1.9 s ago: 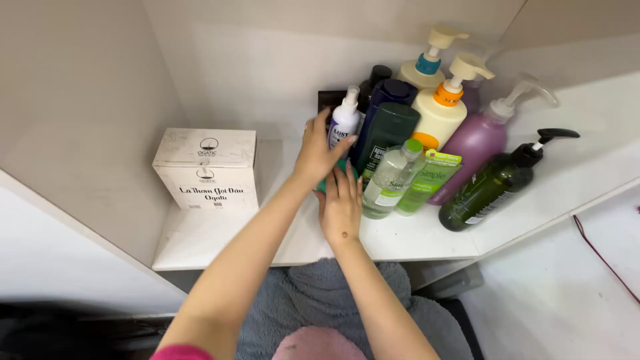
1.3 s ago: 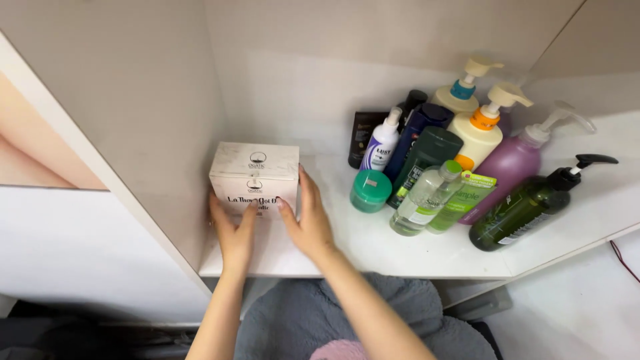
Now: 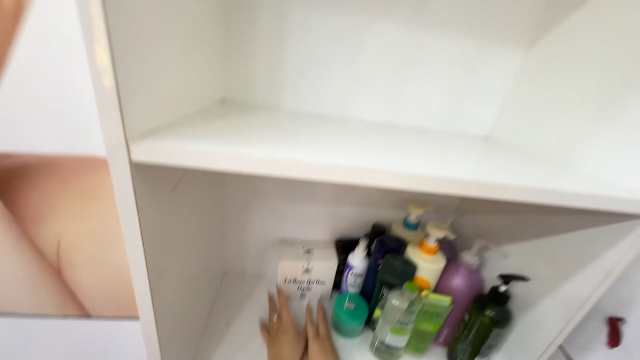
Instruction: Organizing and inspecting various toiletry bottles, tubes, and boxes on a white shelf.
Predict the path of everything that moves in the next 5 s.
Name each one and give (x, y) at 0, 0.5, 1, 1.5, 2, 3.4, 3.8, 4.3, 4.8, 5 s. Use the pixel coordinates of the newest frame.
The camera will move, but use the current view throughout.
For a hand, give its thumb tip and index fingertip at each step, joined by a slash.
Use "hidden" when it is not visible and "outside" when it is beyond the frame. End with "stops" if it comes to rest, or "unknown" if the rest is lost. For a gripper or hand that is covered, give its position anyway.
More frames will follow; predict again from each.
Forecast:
green cream jar: (349, 318) (349, 318) (349, 318) (353, 322) (338, 303) outside outside outside outside outside
green jar lid: (351, 306) (351, 306) (351, 306) (355, 311) (335, 292) outside outside outside outside outside

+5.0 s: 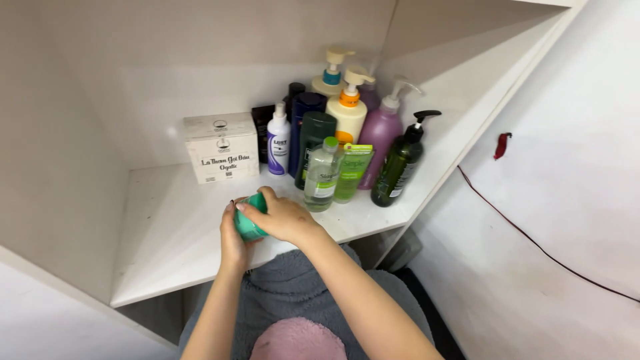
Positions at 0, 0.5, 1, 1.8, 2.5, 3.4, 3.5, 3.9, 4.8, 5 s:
green cream jar: (249, 221) (243, 198) (223, 192) (219, 202) (213, 183) (208, 186) (215, 187) (224, 185) (220, 190) (229, 195)
green jar lid: (256, 208) (251, 188) (271, 177) (274, 192) (269, 181) (239, 185) (233, 190) (238, 187) (233, 191) (252, 201)
left hand: (227, 194)/(243, 197) (220, 180)/(245, 183) (205, 184)/(239, 178) (215, 184)/(250, 175) (252, 196)/(217, 172) (217, 183)/(220, 172) (230, 187)/(226, 170) (243, 189)/(234, 170) (243, 194)/(237, 179) (246, 197)/(237, 177)
right hand: (241, 208)/(255, 189) (252, 217)/(241, 181) (305, 178)/(281, 170) (315, 179)/(272, 177) (297, 180)/(289, 179) (255, 214)/(271, 169) (251, 220)/(264, 176) (252, 221)/(264, 180) (250, 220)/(263, 185) (287, 190)/(271, 188)

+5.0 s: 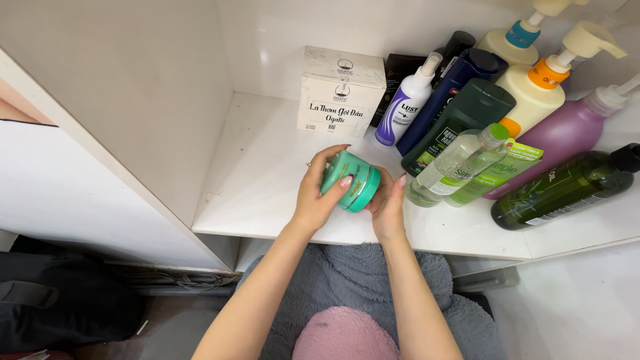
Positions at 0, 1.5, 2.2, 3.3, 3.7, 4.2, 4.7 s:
green cream jar: (346, 179) (341, 194) (357, 217) hidden hidden outside outside
green jar lid: (365, 189) (362, 197) (380, 217) hidden hidden outside hidden
left hand: (351, 175)/(343, 143) (343, 188)/(336, 166) (364, 220)/(355, 186) unknown
right hand: (394, 176)/(370, 164) (351, 229)/(364, 171) (392, 241)/(385, 188) unknown

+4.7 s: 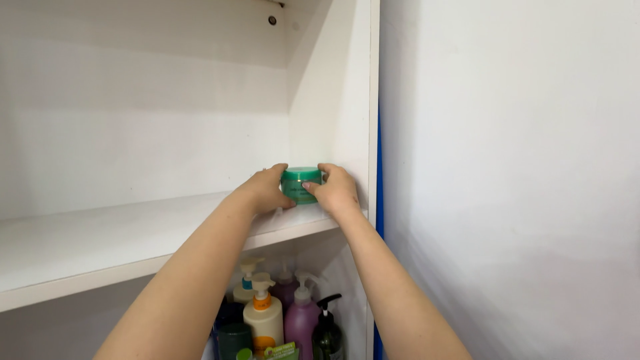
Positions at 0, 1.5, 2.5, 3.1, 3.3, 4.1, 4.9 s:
clear Simple bottle with green cap: (244, 355) outside outside outside outside outside outside
left hand: (293, 207)/(283, 168) outside outside outside outside outside outside
right hand: (307, 187)/(320, 168) outside outside outside outside outside outside

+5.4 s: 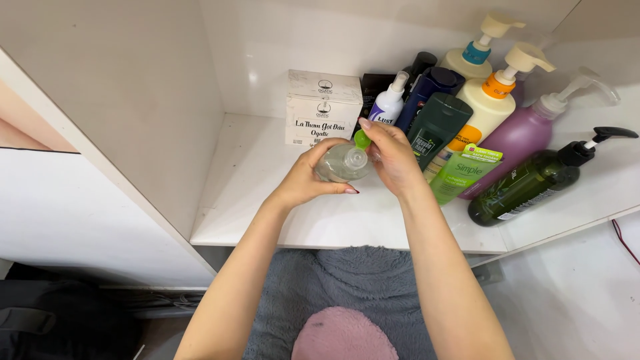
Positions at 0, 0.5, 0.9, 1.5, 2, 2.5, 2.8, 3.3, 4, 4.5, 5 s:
left hand: (353, 195)/(350, 146) (353, 195)/(349, 151) (362, 192)/(350, 156) (365, 175)/(344, 146) (365, 174)/(343, 147) (356, 189)/(336, 157) (314, 159)/(323, 161) (355, 192)/(332, 162) unknown
right hand: (363, 121)/(359, 131) (365, 118)/(349, 128) (384, 120)/(353, 111) (357, 123)/(353, 117) (346, 123)/(339, 121) (379, 138)/(358, 134) (354, 166)/(338, 163) (362, 172)/(349, 171) unknown

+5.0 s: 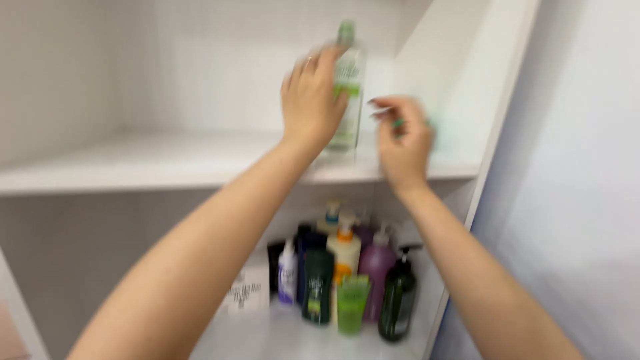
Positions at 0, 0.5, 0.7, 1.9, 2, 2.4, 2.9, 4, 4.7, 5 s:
green Simple face wash tube: (352, 303) (352, 303) (352, 303) (340, 316) (330, 317) (263, 333) (238, 350) (243, 334) (253, 335) outside
left hand: (342, 98)/(337, 61) (297, 325)/(295, 311) (312, 334)/(296, 313) (340, 334)/(327, 318) (332, 334)/(319, 322) (278, 346)/(270, 335) (251, 352)/(234, 340) (229, 342)/(238, 331) (237, 341)/(218, 331) (246, 359)/(264, 343)
right hand: (379, 127)/(372, 113) (328, 321)/(323, 321) (321, 343)/(317, 336) (344, 338)/(350, 327) (337, 337)/(340, 328) (286, 357)/(284, 342) outside/(258, 344) outside/(258, 325) (281, 329)/(281, 318) (286, 319)/(289, 322)

